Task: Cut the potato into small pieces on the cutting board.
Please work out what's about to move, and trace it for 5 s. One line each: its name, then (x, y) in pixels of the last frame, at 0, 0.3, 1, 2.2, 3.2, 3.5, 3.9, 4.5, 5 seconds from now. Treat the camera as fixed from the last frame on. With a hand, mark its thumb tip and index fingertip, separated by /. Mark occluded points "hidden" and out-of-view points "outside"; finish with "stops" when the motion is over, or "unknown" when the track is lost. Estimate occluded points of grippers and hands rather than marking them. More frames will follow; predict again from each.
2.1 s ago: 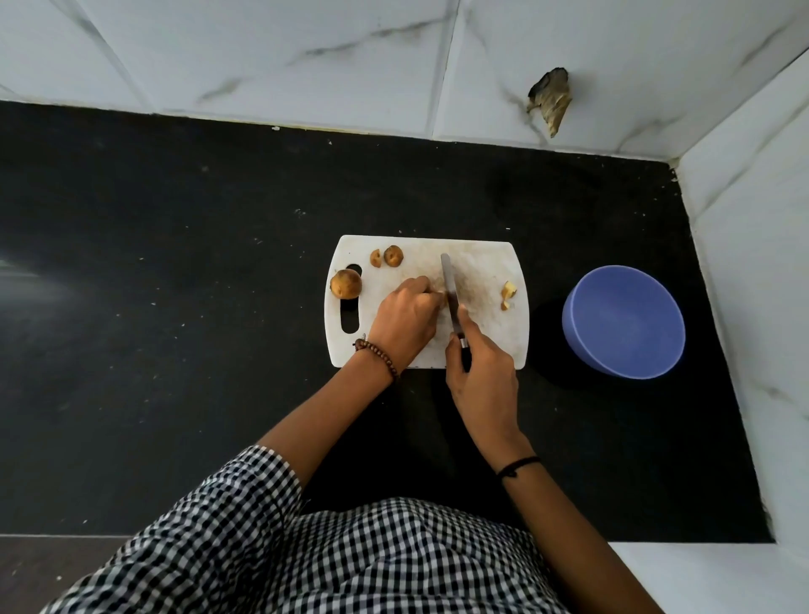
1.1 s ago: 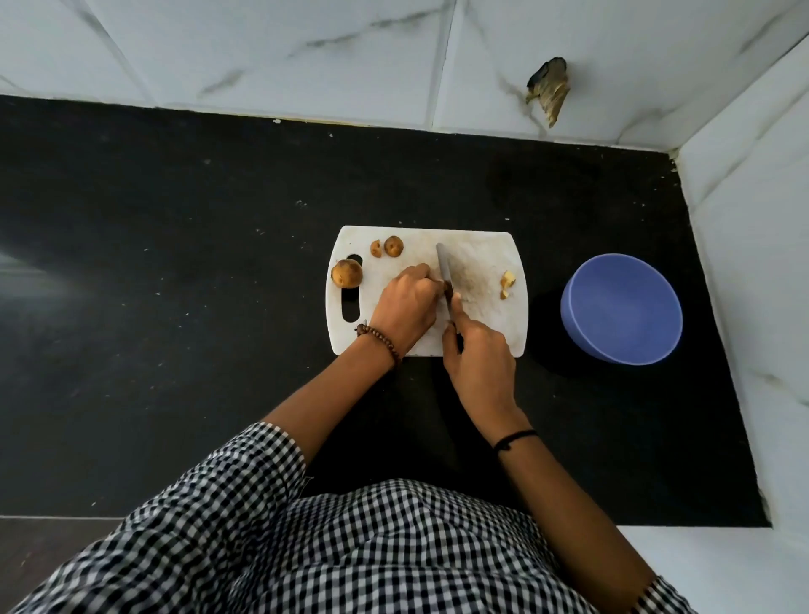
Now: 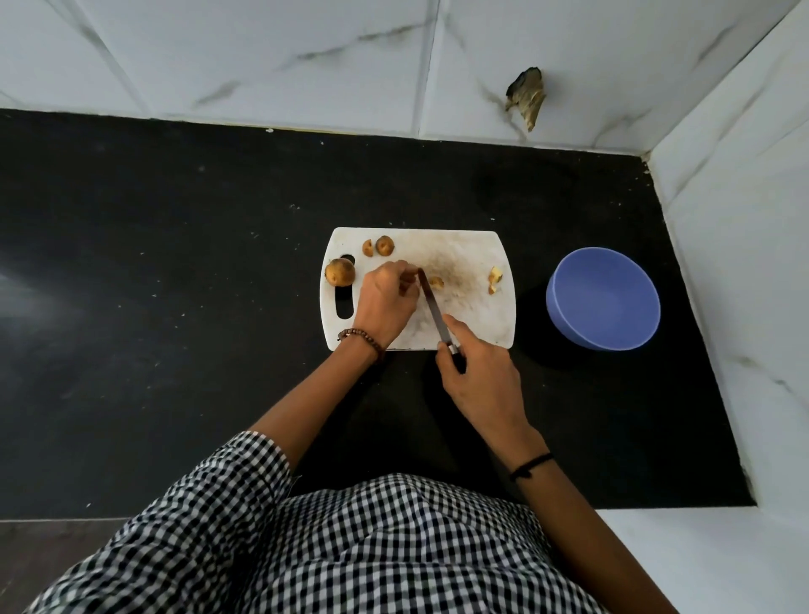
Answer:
knife with black handle: (445, 334) (473, 328) (495, 325) (422, 271) (461, 308) (458, 308) (451, 309) stops
small potato chunk: (434, 282) (452, 281) (494, 278) stops
half-round potato piece: (368, 248) (368, 248) (368, 248) hidden (433, 288) stops
left hand: (412, 283)/(415, 265) (409, 282)/(411, 261) (421, 283)/(431, 270) (371, 250)/(374, 237) (432, 296)/(427, 282) (432, 293)/(432, 278) (431, 290)/(432, 282) stops
right hand: (439, 342)/(443, 309) (467, 335)/(477, 303) (489, 337)/(498, 305) (414, 276)/(418, 285) (454, 314)/(456, 313) (452, 313)/(458, 308) (447, 318)/(457, 287) (446, 325)/(455, 293) (441, 330)/(451, 295)

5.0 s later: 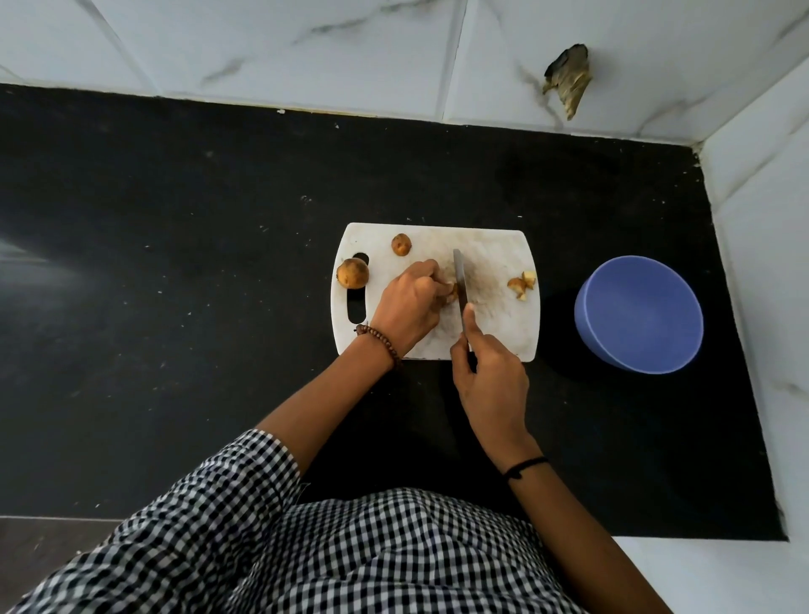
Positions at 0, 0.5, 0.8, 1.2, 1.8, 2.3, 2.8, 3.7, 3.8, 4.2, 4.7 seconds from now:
knife with black handle: (465, 319) (462, 314) (468, 336) (481, 356) (510, 356) (492, 348) (506, 341) (478, 331) (478, 329) (470, 322) (481, 358)
half-round potato piece: (451, 292) (454, 290) (453, 289) (451, 292) (454, 292) (424, 275) (393, 258) stops
left hand: (443, 298)/(449, 291) (442, 300)/(449, 293) (442, 298)/(448, 292) (446, 298)/(449, 290) (458, 306)/(457, 277) (395, 256)/(392, 251) (454, 294)/(464, 278) (452, 291)/(454, 285) stops
right hand: (459, 342)/(471, 304) (452, 324)/(464, 289) (460, 355)/(470, 315) (477, 364)/(479, 326) (503, 361)/(513, 320) (485, 354)/(494, 315) (497, 347)/(515, 310) (469, 337)/(479, 300) (471, 337)/(480, 302) (462, 328)/(475, 294) (478, 371)/(484, 336)

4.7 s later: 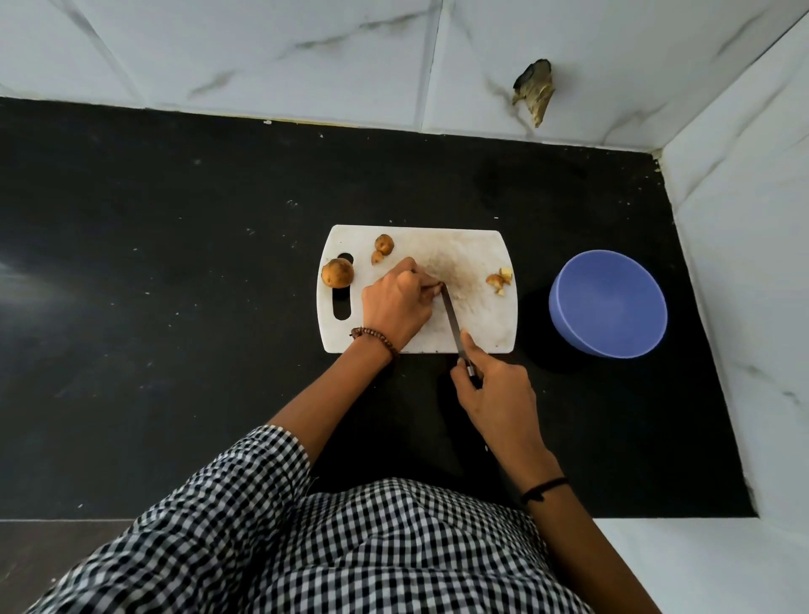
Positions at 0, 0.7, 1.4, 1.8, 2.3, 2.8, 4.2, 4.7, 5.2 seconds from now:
knife with black handle: (461, 348) (449, 350) (484, 343) (448, 305) (457, 309) (464, 321) (452, 329) (447, 324) (448, 340)
half-round potato piece: (377, 257) (377, 257) (377, 257) (392, 267) (412, 279) (433, 292) stops
left hand: (435, 285)/(436, 280) (412, 291)/(419, 272) (413, 294)/(421, 276) (384, 261)/(372, 248) (406, 271)/(407, 269) (436, 300)/(434, 282) (428, 295)/(434, 287) stops
right hand: (460, 361)/(464, 327) (444, 354)/(448, 320) (477, 348)/(485, 316) (441, 307)/(445, 306) (450, 316)/(452, 315) (458, 328)/(458, 327) (450, 333)/(460, 300) (440, 328)/(450, 295) (440, 345)/(448, 311)

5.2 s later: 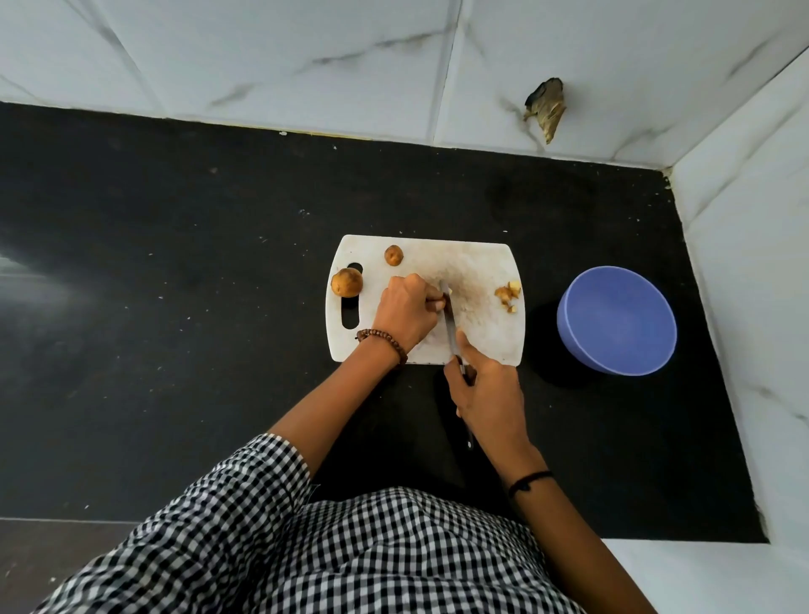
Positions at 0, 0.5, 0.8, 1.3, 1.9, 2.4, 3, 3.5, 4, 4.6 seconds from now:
knife with black handle: (455, 352) (473, 379) (463, 370) (472, 356) (482, 338) (488, 341) (443, 264) (441, 261) (470, 304) (469, 308)
half-round potato piece: (441, 303) (446, 302) (451, 300) (461, 294) (479, 289) (498, 298) hidden hidden hidden hidden
round potato end piece: (393, 256) (393, 256) (393, 256) (393, 256) (393, 256) (393, 256) (395, 254) (420, 273) (447, 307) (442, 308)
left hand: (433, 302)/(438, 303) (434, 306)/(436, 295) (423, 311)/(425, 283) (417, 309)/(421, 284) (445, 313)/(446, 272) (461, 319)/(463, 279) (394, 254)/(396, 239) (418, 282)/(422, 252) (452, 314)/(446, 295) (440, 315)/(447, 292)
right hand: (447, 357)/(456, 323) (472, 387)/(477, 353) (459, 381)/(464, 345) (467, 361)/(473, 329) (480, 343)/(490, 328) (482, 347)/(493, 335) (428, 261)/(438, 276) (419, 257)/(428, 264) (460, 297)/(460, 306) (461, 305)/(462, 307)

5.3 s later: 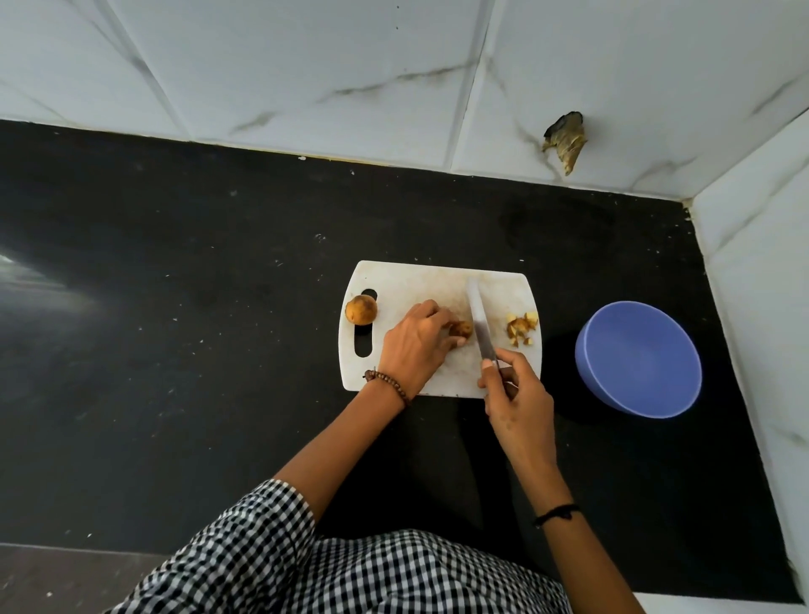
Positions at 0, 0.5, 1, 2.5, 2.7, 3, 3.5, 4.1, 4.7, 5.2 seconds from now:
knife with black handle: (488, 351) (478, 354) (469, 337) (468, 349) (469, 349) (469, 351) (473, 379) (503, 405) (484, 325) (477, 311)
round potato end piece: (461, 329) (457, 330) (457, 330) (457, 331) (457, 331) (457, 331) (460, 335) (451, 326) (443, 320) (420, 284)
left hand: (461, 337)/(451, 321) (460, 338)/(460, 324) (457, 336)/(458, 328) (444, 335)/(445, 335) (446, 333)/(445, 331) (444, 332)/(446, 330) (448, 335)/(447, 329) (448, 343)/(454, 324) (440, 323)/(442, 311) (416, 284)/(412, 282)
right hand: (488, 362)/(489, 348) (475, 368)/(486, 331) (466, 358)/(478, 318) (467, 365)/(477, 325) (467, 365)/(477, 325) (465, 366)/(476, 326) (469, 404)/(480, 360) (499, 420)/(513, 390) (459, 337)/(480, 337) (458, 325)/(475, 328)

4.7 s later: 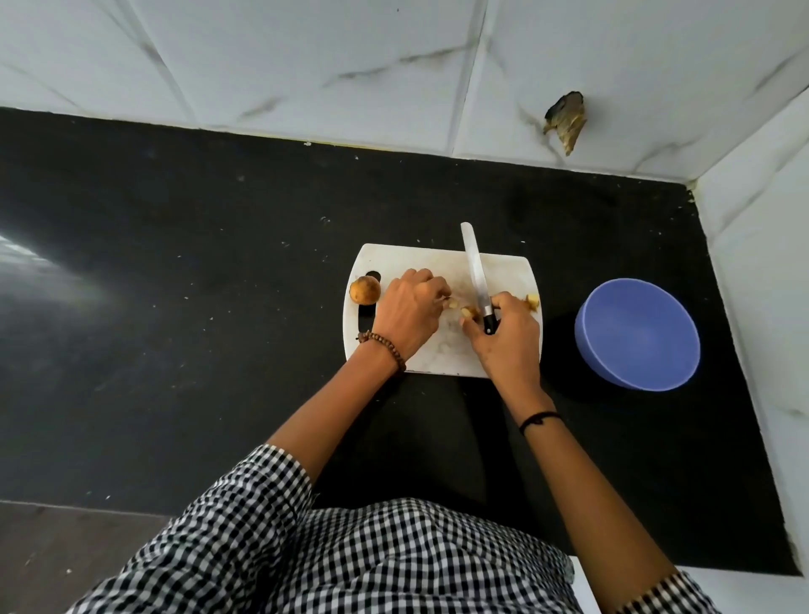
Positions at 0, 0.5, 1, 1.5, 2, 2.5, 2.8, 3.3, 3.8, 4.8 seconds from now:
knife with black handle: (484, 301) (478, 289) (473, 292) (485, 323) (476, 322) (468, 312) (464, 309) (481, 354) (496, 375) (478, 289)
round potato end piece: (445, 299) (422, 263) (411, 264) (400, 264) (400, 264) (400, 264) (400, 264) (400, 264) (400, 264) hidden
half-round potato piece: (469, 313) (464, 307) (460, 305) (464, 303) (460, 304) (459, 306) (457, 307) (458, 301) (462, 303) (467, 301)
left hand: (441, 301)/(443, 289) (417, 262)/(414, 261) (434, 296)/(437, 283) (461, 307)/(456, 297) (456, 304)/(455, 296) (453, 308)/(457, 301) (454, 308)/(456, 300) (455, 307)/(454, 298) (454, 307)/(457, 299) (395, 284)/(407, 273)
right hand: (459, 314)/(481, 313) (459, 303)/(476, 305) (460, 309)/(475, 309) (482, 328)/(484, 333) (472, 333)/(484, 303) (465, 330)/(480, 295) (461, 321)/(474, 286) (479, 370)/(487, 337) (494, 384)/(498, 351) (464, 301)/(479, 298)

